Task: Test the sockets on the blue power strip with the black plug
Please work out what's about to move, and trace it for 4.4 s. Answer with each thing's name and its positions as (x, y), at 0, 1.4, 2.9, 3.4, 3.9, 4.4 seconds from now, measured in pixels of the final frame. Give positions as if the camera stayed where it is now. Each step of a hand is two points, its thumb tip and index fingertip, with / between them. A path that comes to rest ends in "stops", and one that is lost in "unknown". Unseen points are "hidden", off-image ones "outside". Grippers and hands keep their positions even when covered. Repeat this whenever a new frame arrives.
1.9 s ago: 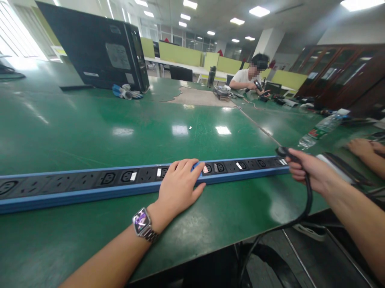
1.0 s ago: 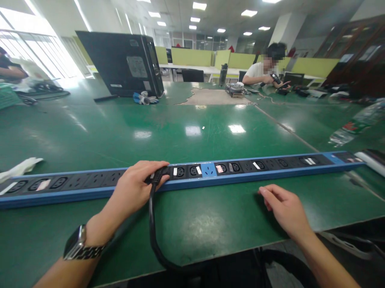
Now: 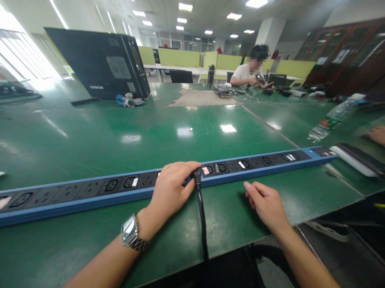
black plug with cable: (197, 173) (239, 162) hidden (165, 178) (136, 177) (134, 162)
left hand: (193, 177)/(200, 166) (198, 185)/(196, 163) (198, 185)/(195, 162) (172, 178)/(174, 163) (148, 181)/(148, 166) (150, 172)/(146, 157)
right hand: (245, 183)/(249, 200) (244, 159)/(244, 170) unknown

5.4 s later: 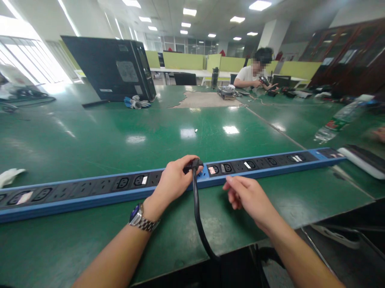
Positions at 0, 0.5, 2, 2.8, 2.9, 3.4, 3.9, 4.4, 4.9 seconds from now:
black plug with cable: (196, 165) (202, 168) (206, 167) (243, 161) (242, 162) (243, 162) (288, 157) (234, 170) (149, 175)
left hand: (201, 168)/(201, 163) (202, 180)/(206, 160) (205, 183)/(206, 157) (205, 185)/(202, 164) (205, 185)/(202, 164) (204, 184)/(201, 164) (204, 184)/(202, 163) (217, 188)/(216, 160) (155, 179)/(150, 170)
right hand: (225, 174)/(224, 190) (206, 170)/(207, 185) (210, 164)/(207, 176) (246, 159)/(248, 171) (247, 160)/(248, 172) (252, 159)/(253, 172) (292, 156)/(295, 166) (249, 169)/(248, 185) (243, 192)/(241, 201)

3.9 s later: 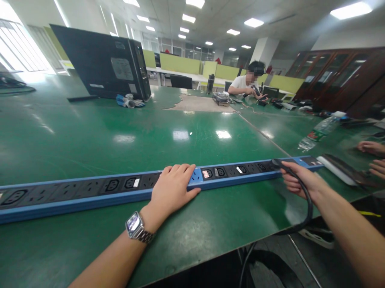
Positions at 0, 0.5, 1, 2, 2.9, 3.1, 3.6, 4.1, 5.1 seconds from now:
black plug with cable: (276, 164) (228, 174) (142, 178) (197, 176) (237, 167) (235, 169) (263, 155) (228, 162) (142, 179)
left hand: (198, 188)/(196, 167) (211, 192)/(212, 164) (149, 182)/(144, 173) (197, 179)/(199, 169) (202, 184)/(203, 169) (202, 184)/(203, 172) (203, 186)/(203, 170) (202, 186)/(203, 171) (146, 185)/(148, 172)
right hand: (280, 163)/(283, 172) (242, 174)/(241, 190) (235, 197)/(234, 205) (233, 196)/(233, 210) (239, 166)/(246, 179) (238, 166)/(243, 180) (267, 158)/(265, 168) unknown

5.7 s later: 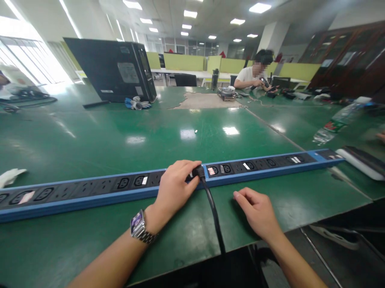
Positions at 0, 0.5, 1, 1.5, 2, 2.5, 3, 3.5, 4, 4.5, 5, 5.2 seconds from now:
black plug with cable: (199, 171) (199, 171) (224, 151) (244, 164) (242, 164) (289, 160) (288, 156) (140, 163) (153, 174) (151, 172) stops
left hand: (199, 175)/(202, 164) (199, 174)/(203, 164) (195, 185)/(191, 164) (196, 186)/(192, 163) (196, 185)/(192, 163) (196, 186)/(192, 164) (195, 185)/(192, 164) (159, 166)/(152, 152) (168, 179)/(168, 172) (165, 178)/(165, 171) (158, 179)/(163, 167) (156, 179)/(164, 167)
right hand: (235, 192)/(239, 206) (235, 189)/(238, 202) (232, 157)/(235, 171) (251, 166)/(252, 173) (248, 162)/(244, 171) (297, 157)/(300, 167) (305, 150)/(304, 162) (219, 186)/(216, 194) (230, 200)/(233, 213) stops

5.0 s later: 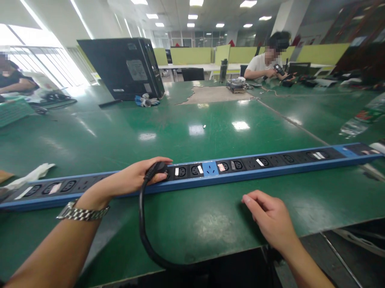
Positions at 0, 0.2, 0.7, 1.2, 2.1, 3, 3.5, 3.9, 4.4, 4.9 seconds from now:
black plug with cable: (159, 168) (157, 167) (161, 172) (210, 165) (259, 158) (310, 153) (311, 154) (304, 156) (223, 162) (152, 165)
left hand: (167, 175)/(172, 163) (165, 175)/(172, 163) (167, 181)/(170, 160) (215, 171)/(213, 160) (206, 184)/(201, 158) (205, 183)/(199, 158) (206, 183)/(199, 158) (206, 183)/(200, 159) (219, 181)/(222, 154) (157, 171)/(152, 159)
right hand: (244, 197)/(244, 210) (244, 197)/(245, 210) (245, 197)/(245, 211) (244, 197)/(246, 211) (265, 153)/(268, 169) (315, 145)/(323, 161) (316, 151)/(323, 167) (307, 154)/(312, 166) (251, 179)/(244, 178) (252, 186)/(252, 194)

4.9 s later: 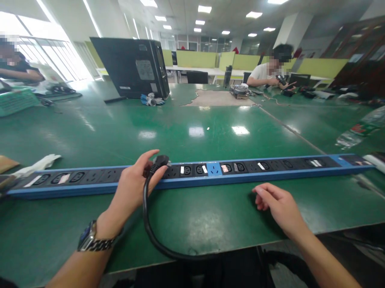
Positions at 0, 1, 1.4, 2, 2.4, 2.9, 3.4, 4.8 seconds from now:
black plug with cable: (160, 162) (210, 166) (214, 165) (214, 167) (287, 129) (256, 162) (254, 161) (273, 146)
left hand: (165, 168)/(160, 156) (209, 169)/(212, 157) (213, 167)/(217, 158) (215, 176)/(216, 160) (215, 184)/(211, 160) stops
right hand: (254, 188)/(253, 196) (254, 188)/(254, 200) (253, 189)/(253, 200) (245, 176)/(243, 190) (279, 139)/(270, 159) (262, 162)/(269, 177) (258, 161)/(265, 175) (286, 147)/(282, 160)

